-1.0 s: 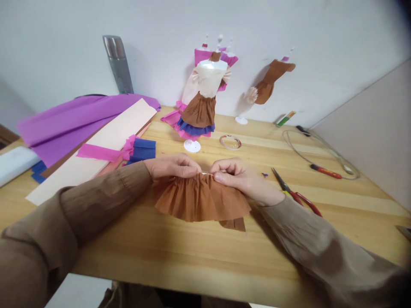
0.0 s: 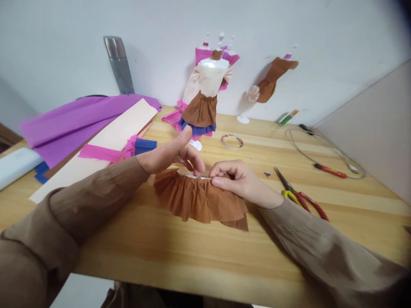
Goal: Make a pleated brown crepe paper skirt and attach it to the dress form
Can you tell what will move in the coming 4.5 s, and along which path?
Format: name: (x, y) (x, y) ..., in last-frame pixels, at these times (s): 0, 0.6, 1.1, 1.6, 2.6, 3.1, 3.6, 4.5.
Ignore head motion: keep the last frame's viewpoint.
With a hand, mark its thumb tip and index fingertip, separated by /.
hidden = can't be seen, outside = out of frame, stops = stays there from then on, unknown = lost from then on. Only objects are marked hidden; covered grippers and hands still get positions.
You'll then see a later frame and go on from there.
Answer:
pleated brown crepe paper strip: (202, 199) (203, 195) (213, 204) (211, 221) (211, 207) (207, 209) (209, 210) (207, 213)
white tape roll: (199, 175) (197, 171) (202, 174) (197, 187) (194, 179) stops
left hand: (198, 125)/(202, 176) (207, 137)/(194, 160) (213, 185)/(195, 192) (201, 197)/(192, 208) (194, 194)/(190, 208) (194, 191)/(191, 201) (198, 193)/(194, 204) (199, 194)/(196, 203)
right hand: (207, 182)/(214, 186) (208, 178)/(214, 181) (206, 181)/(212, 184) (203, 195)/(209, 200) (212, 195)/(219, 201) (214, 202)/(211, 204) (213, 201)/(210, 204) (212, 201)/(207, 203)

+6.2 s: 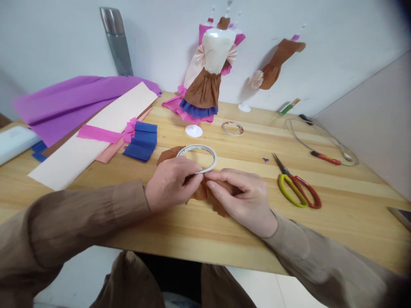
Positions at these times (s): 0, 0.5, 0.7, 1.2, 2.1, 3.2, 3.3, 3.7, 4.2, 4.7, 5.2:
right hand: (211, 181)/(202, 180) (212, 175)/(215, 180) (210, 177)/(218, 183) (210, 177)/(222, 186) (211, 181)/(207, 185) (213, 181)/(210, 184) (213, 179)/(211, 183) (213, 180)/(213, 184) (214, 179)/(213, 184) (210, 177)/(214, 184) (209, 178)/(216, 174)

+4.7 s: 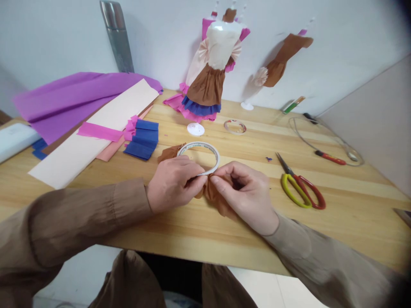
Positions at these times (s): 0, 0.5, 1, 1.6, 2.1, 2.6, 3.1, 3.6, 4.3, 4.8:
pleated brown crepe paper strip: (209, 189) (212, 191) (210, 173) (209, 166) (206, 167) (207, 167) (208, 166) (205, 163) (199, 182) (203, 191)
white tape roll: (198, 158) (200, 159) (210, 148) (215, 145) (214, 145) (214, 145) (215, 146) (214, 141) (202, 155) (202, 161)
left hand: (205, 176)/(195, 189) (204, 178)/(194, 188) (184, 136)/(183, 133) (217, 179)/(203, 188) (215, 186)/(205, 189) (213, 178)/(201, 175) (211, 175)/(197, 178) (216, 199)/(209, 206) (175, 135)/(184, 145) (202, 170)/(201, 168)
right hand: (212, 176)/(216, 183) (211, 177)/(218, 173) (221, 163)/(224, 163) (222, 158)/(223, 159) (220, 158)/(222, 159) (219, 158)/(221, 159) (219, 158)/(221, 159) (222, 157)/(224, 156) (215, 172)/(213, 168) (215, 174)/(213, 170)

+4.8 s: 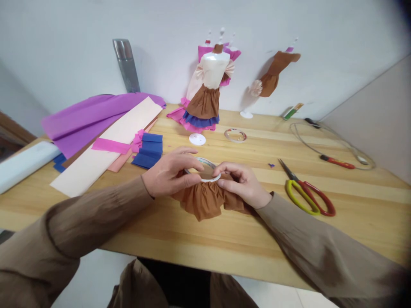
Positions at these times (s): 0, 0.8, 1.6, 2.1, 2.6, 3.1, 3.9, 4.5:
left hand: (203, 178)/(202, 176) (205, 188)/(192, 190) (206, 184)/(192, 189) (207, 181)/(195, 188) (206, 180)/(195, 187) (205, 180)/(194, 188) stops
right hand: (216, 182)/(215, 178) (214, 188)/(204, 178) (217, 178)/(216, 179) (217, 178)/(213, 178) (216, 179)/(212, 181) (218, 178)/(215, 181) (219, 178)/(218, 180) (217, 179)/(213, 177)

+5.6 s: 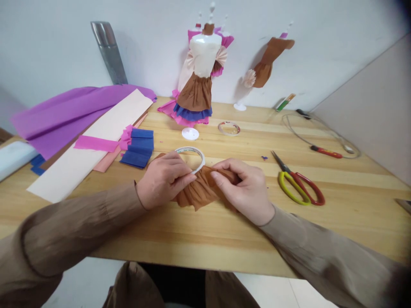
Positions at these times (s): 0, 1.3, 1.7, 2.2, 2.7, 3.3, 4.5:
pleated brown crepe paper strip: (202, 188) (207, 195) (205, 196) (206, 195) (205, 195) (206, 194) (204, 198)
white tape roll: (187, 161) (194, 165) (194, 166) (196, 165) (195, 165) (195, 165) (195, 169)
left hand: (195, 174)/(185, 183) (201, 182)/(193, 188) (200, 184)/(194, 189) (198, 182)/(193, 186) (198, 181)/(192, 186) (198, 180)/(194, 185) (198, 190)/(187, 195)
right hand: (214, 173)/(211, 175) (215, 174)/(212, 176) (210, 175)/(222, 180) (215, 174)/(226, 179) (216, 175)/(213, 177) (217, 174)/(223, 181) (208, 182)/(222, 186)

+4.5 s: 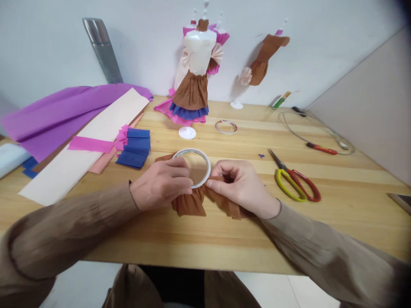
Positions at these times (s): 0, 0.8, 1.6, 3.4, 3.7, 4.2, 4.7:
pleated brown crepe paper strip: (200, 198) (203, 205) (205, 190) (203, 143) (200, 154) (203, 185) (200, 175)
white tape roll: (191, 169) (196, 176) (210, 164) (205, 128) (205, 138) (198, 142) (186, 150)
left hand: (195, 190)/(184, 196) (197, 196)/(189, 193) (178, 135)/(180, 137) (171, 125)/(175, 119) (170, 116)/(171, 133) (203, 159)/(183, 173) (194, 162)/(173, 168)
right hand: (205, 182)/(219, 185) (206, 170)/(208, 182) (212, 160)/(223, 168) (208, 128)/(215, 135) (208, 136)/(218, 142) (202, 155)/(209, 162) unknown

